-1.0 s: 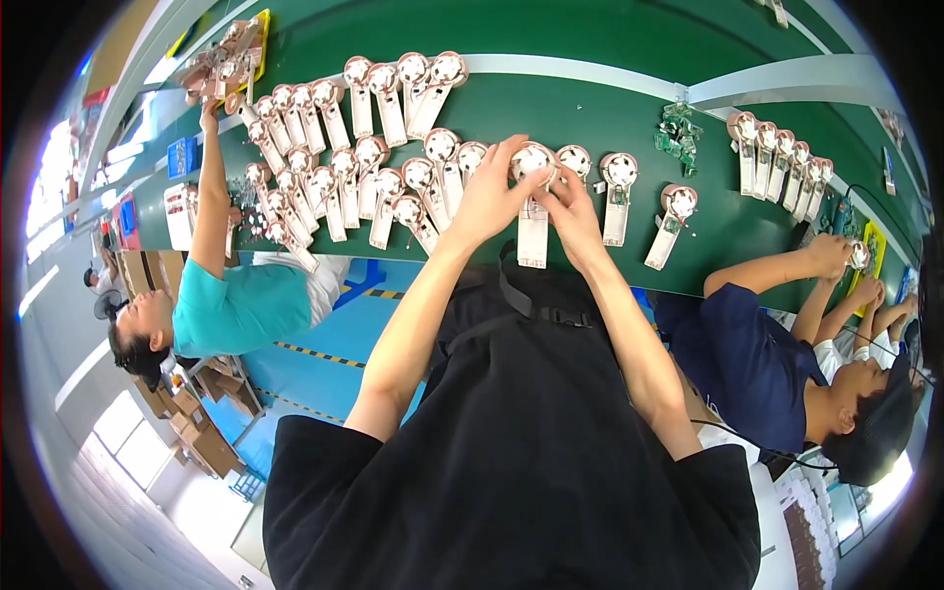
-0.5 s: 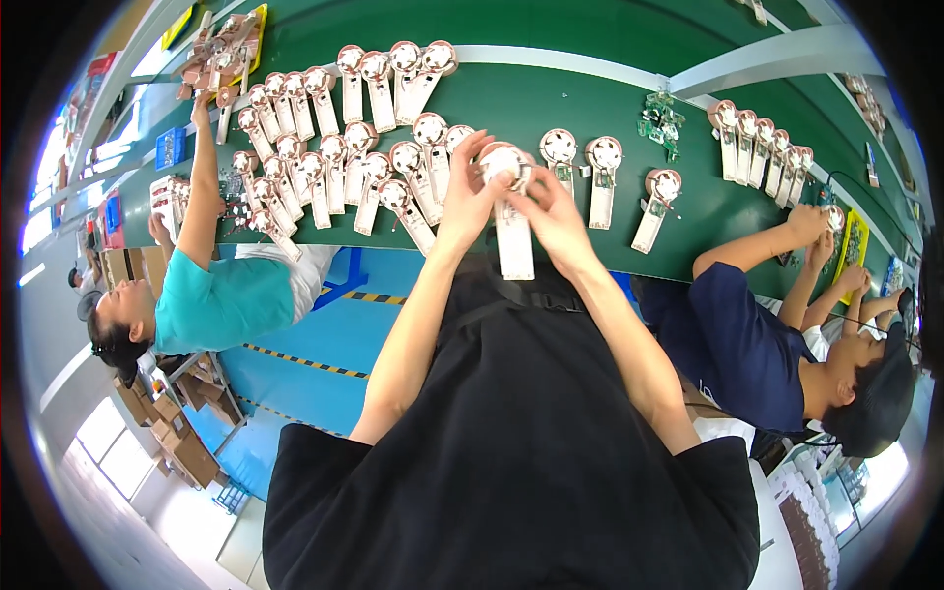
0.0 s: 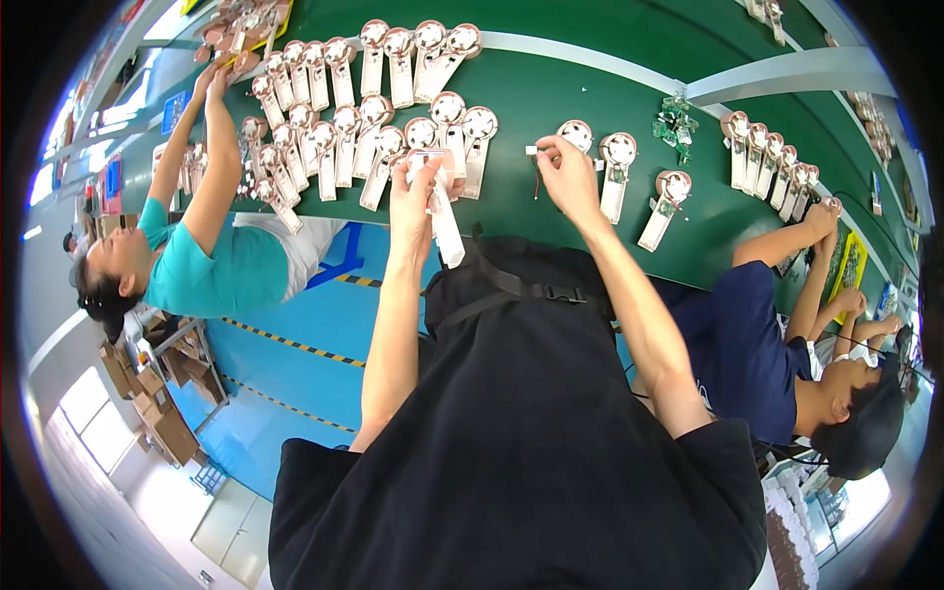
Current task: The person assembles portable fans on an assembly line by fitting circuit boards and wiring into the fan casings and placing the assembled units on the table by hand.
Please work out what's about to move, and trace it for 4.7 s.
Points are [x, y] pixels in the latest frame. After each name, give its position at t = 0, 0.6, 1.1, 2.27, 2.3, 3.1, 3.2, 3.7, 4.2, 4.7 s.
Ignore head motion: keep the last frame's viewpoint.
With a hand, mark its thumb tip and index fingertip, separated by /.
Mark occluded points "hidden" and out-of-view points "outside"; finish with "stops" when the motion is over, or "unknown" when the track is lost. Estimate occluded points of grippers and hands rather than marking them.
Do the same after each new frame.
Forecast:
white and pink handheld fan casing: [440, 204] [403, 191] [383, 189] [385, 186] [387, 185] [423, 186] [425, 186] stops
red and black wire with white connector: [537, 167] [528, 151] [510, 157] [522, 105] [528, 102] [508, 212] [509, 213] [529, 192] [502, 210] [485, 186]
left hand: [434, 161]/[430, 156] [397, 154]/[429, 138] [381, 151]/[424, 135] [379, 149]/[428, 130] [381, 147]/[431, 128] [433, 120]/[476, 108] [440, 124]/[479, 109] [452, 129]/[498, 120] [443, 123]/[498, 113] [446, 124]/[507, 118]
right hand: [534, 159]/[530, 147] [534, 178]/[539, 175] [523, 156]/[526, 153] [525, 120]/[525, 116] [528, 115]/[527, 112] [530, 206]/[527, 190] [529, 205]/[527, 189] [511, 206]/[512, 170] [503, 220]/[498, 195] [503, 206]/[508, 191]

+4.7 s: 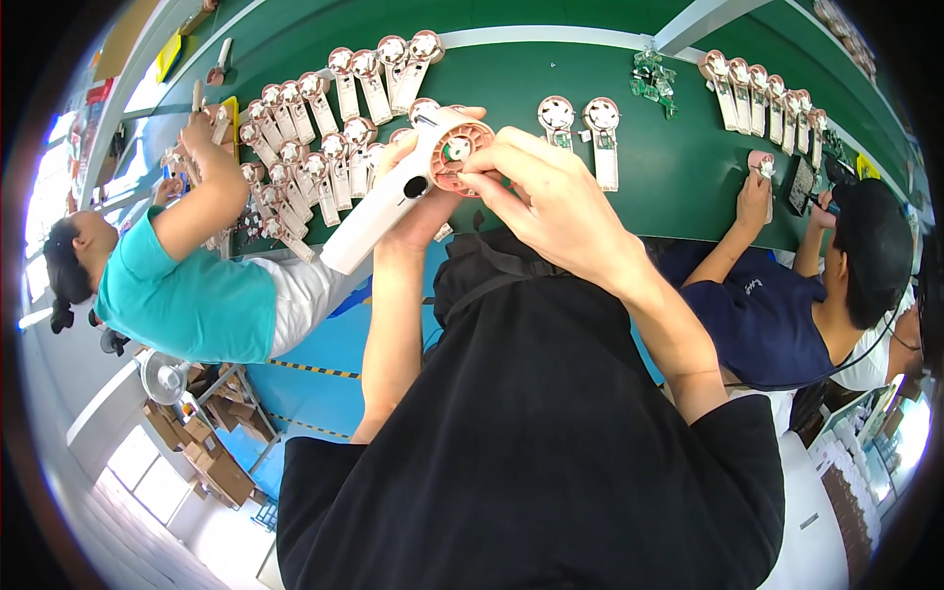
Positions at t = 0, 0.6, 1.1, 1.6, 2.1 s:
white and pink handheld fan casing: [407, 193] [400, 186] [410, 186] [425, 187] [504, 197]
left hand: [410, 125]/[468, 106] [413, 125]/[459, 107] [416, 124]/[474, 108] [437, 124]/[483, 104] [534, 151]/[480, 85]
right hand: [476, 188]/[477, 173] [473, 198]/[463, 177] [485, 184]/[480, 177] [487, 170]/[484, 166] [543, 131]/[507, 131]

